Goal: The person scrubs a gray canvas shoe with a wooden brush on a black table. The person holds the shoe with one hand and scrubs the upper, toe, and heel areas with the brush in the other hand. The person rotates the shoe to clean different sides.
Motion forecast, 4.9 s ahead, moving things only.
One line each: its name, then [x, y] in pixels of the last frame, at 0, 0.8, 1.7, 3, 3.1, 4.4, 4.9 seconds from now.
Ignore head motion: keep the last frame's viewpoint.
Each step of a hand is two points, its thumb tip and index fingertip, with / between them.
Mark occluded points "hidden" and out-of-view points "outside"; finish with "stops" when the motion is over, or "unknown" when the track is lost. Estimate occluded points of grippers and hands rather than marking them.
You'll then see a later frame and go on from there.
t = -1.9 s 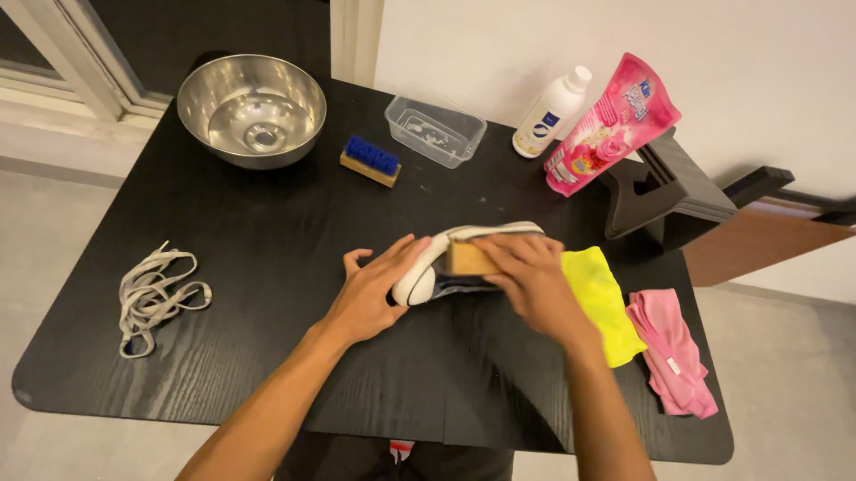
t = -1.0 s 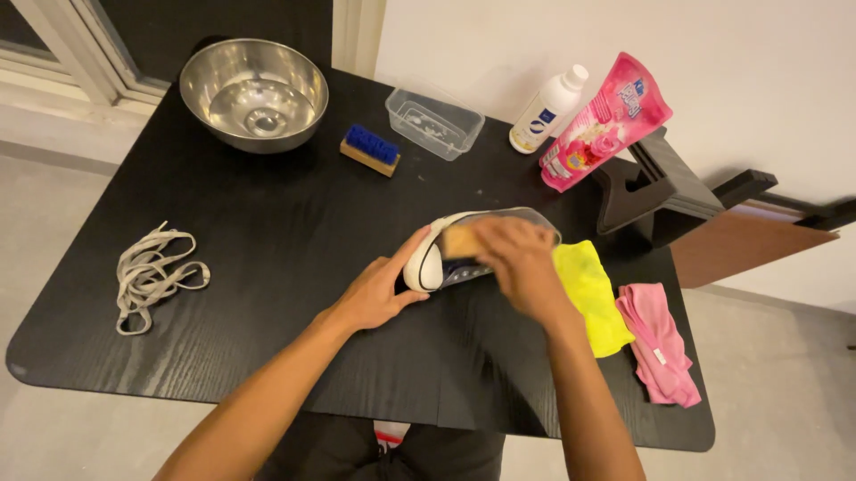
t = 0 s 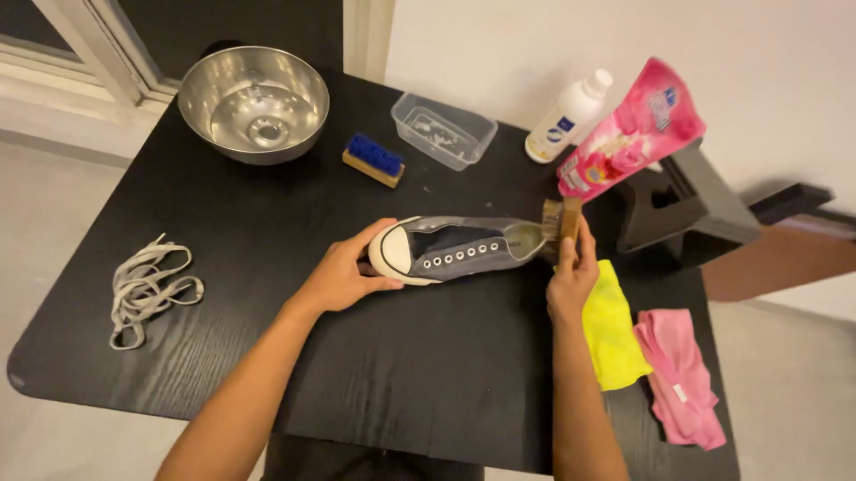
gray canvas shoe with white toe cap: [457, 249] [431, 244] [425, 255] [408, 275] [410, 275] [431, 263] [431, 263]
wooden brush with brown bristles: [563, 228] [536, 237] [515, 249] [507, 320] [514, 322] [484, 195] [485, 204]
left hand: [402, 288]/[394, 221] [357, 269]/[370, 208] [338, 233]/[368, 188] [335, 222]/[362, 180] [336, 222]/[362, 182] [335, 229]/[361, 181] [333, 236]/[365, 186]
right hand: [572, 238]/[584, 216] [551, 245]/[549, 224] [522, 251]/[527, 228] [521, 334]/[513, 301] [530, 337]/[521, 303] [476, 196]/[521, 177] [473, 218]/[501, 206]

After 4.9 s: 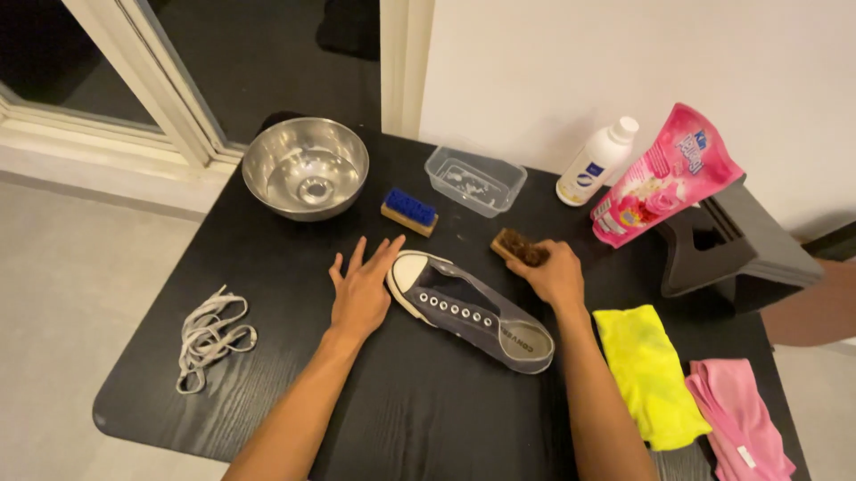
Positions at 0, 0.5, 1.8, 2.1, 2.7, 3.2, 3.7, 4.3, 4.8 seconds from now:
gray canvas shoe with white toe cap: [469, 311] [469, 311] [466, 309] [468, 309] [499, 322] [500, 319] stops
wooden brush with brown bristles: [519, 250] [543, 255] [544, 253] [524, 273] [450, 290] [438, 302] [531, 282] [526, 290] [533, 288]
left hand: [373, 286]/[403, 239] [370, 282]/[396, 250] [412, 287]/[403, 240] [415, 322]/[404, 244] [436, 344]/[426, 276] [433, 342]/[429, 278] [432, 338]/[430, 272] [437, 344]/[432, 275] [439, 346]/[433, 277]
right hand: [507, 264]/[535, 251] [528, 271]/[555, 251] [550, 247]/[564, 222] [524, 276]/[532, 243] [441, 311]/[438, 275] [432, 324]/[431, 294] [527, 290]/[522, 265] [522, 297]/[516, 276] [534, 300]/[529, 273]

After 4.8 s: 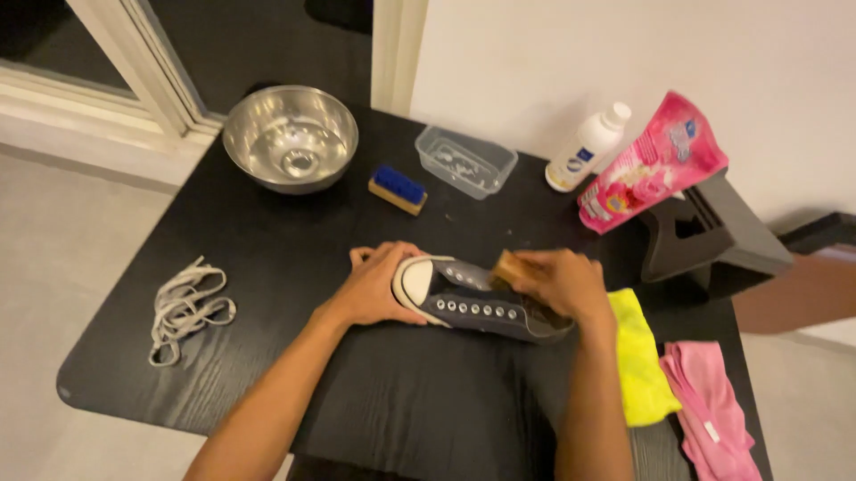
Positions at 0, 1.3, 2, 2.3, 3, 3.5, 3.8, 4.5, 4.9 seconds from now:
gray canvas shoe with white toe cap: [481, 298] [481, 290] [458, 273] [460, 270] [464, 266] [466, 268] [466, 269] [462, 264] [463, 261]
wooden brush with brown bristles: [519, 273] [563, 273] [557, 275] [558, 266] [571, 253] [576, 256] [577, 251] [562, 250] [549, 252]
left hand: [424, 327]/[420, 258] [424, 321]/[419, 251] [411, 313]/[396, 249] [419, 309]/[394, 252] [447, 316]/[442, 260] [474, 294]/[442, 264] [477, 283]/[436, 265] [462, 266]/[436, 235] [467, 269]/[439, 235]
right hand: [519, 284]/[516, 257] [561, 278]/[559, 251] [561, 270]/[565, 243] [558, 259]/[569, 234] [572, 249]/[588, 220] [577, 252]/[590, 219] [583, 246]/[598, 213] [567, 247]/[580, 210] [553, 247]/[562, 211]

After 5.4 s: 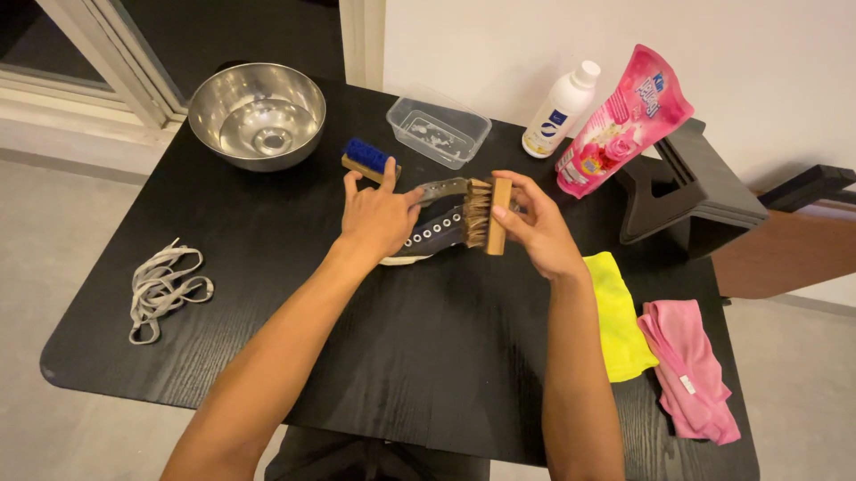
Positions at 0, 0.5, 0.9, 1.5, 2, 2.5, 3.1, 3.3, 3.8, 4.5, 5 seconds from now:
gray canvas shoe with white toe cap: [431, 223] [451, 217] [449, 219] [447, 218] [437, 220] [429, 222] [425, 223] [426, 223] [441, 224] [436, 226] [435, 218]
wooden brush with brown bristles: [490, 215] [526, 204] [537, 201] [537, 204] [477, 201] [489, 213] [483, 192] [482, 180] [521, 179] [499, 184] [426, 246]
left hand: [415, 209]/[420, 196] [450, 231]/[438, 213] [438, 233]/[420, 183] [438, 252]/[428, 213] [421, 255]/[411, 200] [398, 275]/[367, 196] [397, 278]/[370, 203] [396, 278]/[368, 201] [396, 279]/[380, 199] [398, 282]/[384, 212] [399, 278]/[375, 217]
right hand: [492, 207]/[497, 171] [529, 198]/[539, 162] [541, 196]/[553, 158] [541, 198]/[553, 161] [479, 200]/[494, 156] [492, 209]/[499, 164] [490, 189]/[500, 149] [492, 174]/[500, 139] [533, 167]/[534, 143] [507, 176]/[515, 155] [417, 268]/[426, 223]

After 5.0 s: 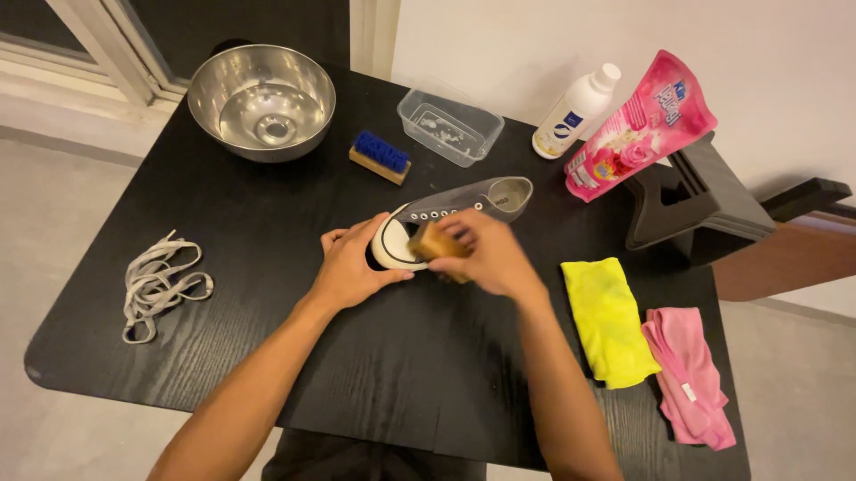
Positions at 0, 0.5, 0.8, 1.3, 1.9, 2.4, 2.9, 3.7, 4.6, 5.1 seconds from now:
gray canvas shoe with white toe cap: [449, 219] [444, 225] [448, 219] [440, 220] [434, 223] [430, 220] [439, 221] [444, 228] stops
wooden brush with brown bristles: [440, 249] [507, 200] [568, 198] [535, 209] [483, 231] [460, 236] [458, 234] [488, 221] [496, 219] [484, 230]
right hand: [431, 270]/[440, 224] [506, 201]/[527, 170] [577, 189]/[590, 180] [514, 246]/[570, 193] [469, 267]/[508, 211] [446, 270]/[482, 212] [441, 278]/[482, 213] [469, 258]/[517, 196] [470, 247]/[529, 199] [460, 260]/[515, 210]

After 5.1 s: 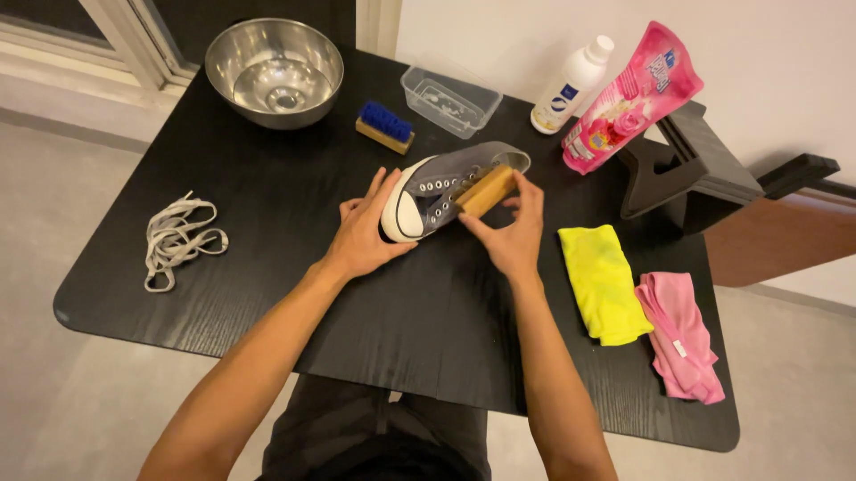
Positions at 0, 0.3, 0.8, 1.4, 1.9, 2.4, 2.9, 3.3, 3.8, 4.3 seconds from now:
wooden brush with brown bristles: [486, 191] [440, 213] [454, 194] [432, 218] [443, 217] [483, 199] [464, 206] [476, 200] [459, 203] [555, 164]
left hand: [414, 250]/[398, 171] [415, 249]/[401, 170] [419, 253]/[412, 177] [412, 249]/[395, 174] [415, 246]/[392, 174] [413, 243]/[387, 175] [408, 250]/[400, 179] [407, 259]/[423, 194] [407, 256]/[421, 192] [400, 232]/[407, 160]
right hand: [462, 220]/[515, 173] [430, 258]/[463, 181] [431, 230]/[494, 171] [421, 259]/[454, 188] [434, 256]/[468, 192] [457, 228]/[511, 184] [447, 240]/[493, 186] [456, 232]/[509, 178] [438, 242]/[490, 177] [543, 162]/[571, 145]

